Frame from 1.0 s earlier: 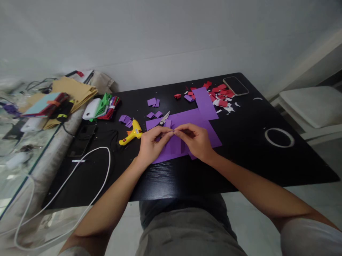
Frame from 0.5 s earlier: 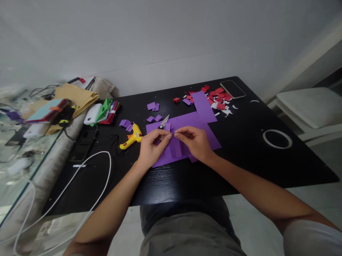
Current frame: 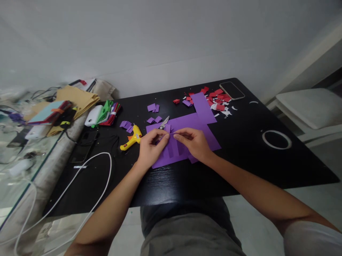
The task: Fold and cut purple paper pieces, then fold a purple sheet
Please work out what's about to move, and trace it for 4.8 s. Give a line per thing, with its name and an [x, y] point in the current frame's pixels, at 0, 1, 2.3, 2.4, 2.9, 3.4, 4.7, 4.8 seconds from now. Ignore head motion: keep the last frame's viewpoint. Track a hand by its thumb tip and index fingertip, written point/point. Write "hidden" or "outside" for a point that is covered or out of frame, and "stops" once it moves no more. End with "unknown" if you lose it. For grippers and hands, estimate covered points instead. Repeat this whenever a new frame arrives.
right hand: [172, 137]/[173, 134] [172, 137]/[173, 138] [174, 134]/[176, 133] [173, 135]/[176, 132] [174, 133]/[175, 134] [178, 130]/[178, 131] [174, 136]/[174, 137] [176, 133]/[176, 135]

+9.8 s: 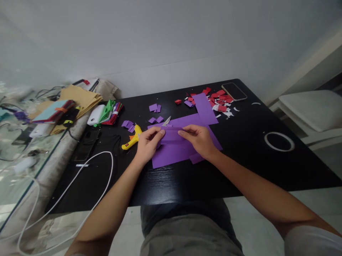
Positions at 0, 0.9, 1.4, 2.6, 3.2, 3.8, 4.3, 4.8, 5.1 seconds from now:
left hand: [166, 131]/[164, 136] [169, 135]/[168, 134] [169, 135]/[169, 130] [170, 133]/[159, 134] [169, 133]/[162, 131] [171, 136]/[170, 131] stops
right hand: [177, 132]/[180, 132] [176, 134]/[178, 133] [177, 134]/[175, 131] [177, 132]/[188, 129] [177, 133]/[178, 131] stops

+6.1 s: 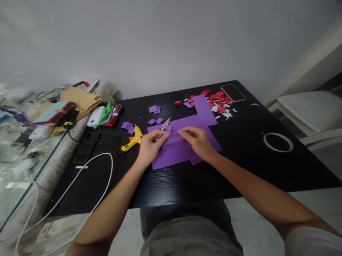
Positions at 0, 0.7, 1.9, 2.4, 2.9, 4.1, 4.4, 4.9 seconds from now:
small creased purple paper sheet: [173, 138] [174, 141] [176, 145] [175, 133] [174, 139] [176, 137] stops
left hand: [170, 135]/[169, 135] [172, 136]/[171, 137] [174, 139]/[170, 137] [171, 136]/[167, 127] [171, 138]/[167, 137] [173, 139]/[171, 138] stops
right hand: [178, 131]/[177, 134] [176, 133]/[175, 136] [175, 137]/[175, 135] stops

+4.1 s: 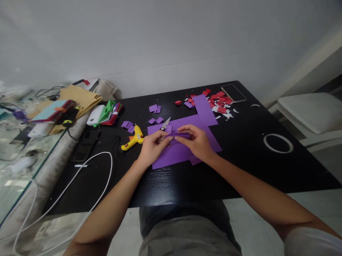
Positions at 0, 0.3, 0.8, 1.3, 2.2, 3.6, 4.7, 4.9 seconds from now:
left hand: [173, 139]/[171, 138] [173, 138]/[172, 138] [173, 139]/[172, 139] [171, 136]/[168, 136] [172, 139]/[170, 134] [172, 138]/[165, 128] [174, 143]/[170, 142] [171, 137]/[170, 137]
right hand: [175, 138]/[178, 131] [175, 137]/[180, 132] [176, 136]/[181, 130] [179, 132]/[183, 127] [174, 141]/[176, 133] [175, 138]/[177, 132] [175, 142]/[174, 134] [175, 142]/[175, 131]

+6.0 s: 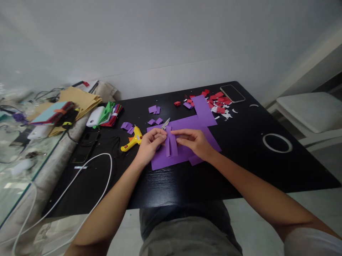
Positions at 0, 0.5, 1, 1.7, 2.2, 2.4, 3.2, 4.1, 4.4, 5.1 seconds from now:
small creased purple paper sheet: [171, 144] [172, 142] [173, 140] [172, 133] [173, 133] [173, 134] [175, 133] [171, 142] [170, 142] [169, 139]
left hand: [167, 135]/[166, 135] [167, 140]/[168, 134] [170, 140]/[169, 135] [172, 138]/[166, 135] [172, 139]/[168, 132] [172, 140]/[169, 137] [172, 139]/[169, 136] [175, 139]/[167, 143] stops
right hand: [175, 141]/[171, 133] [174, 140]/[173, 134] [175, 140]/[174, 134] [174, 138]/[179, 133] [173, 139]/[176, 132] [173, 139]/[176, 132] [174, 137]/[178, 134] [171, 147]/[173, 140] [171, 147]/[174, 140] [172, 148]/[172, 143]

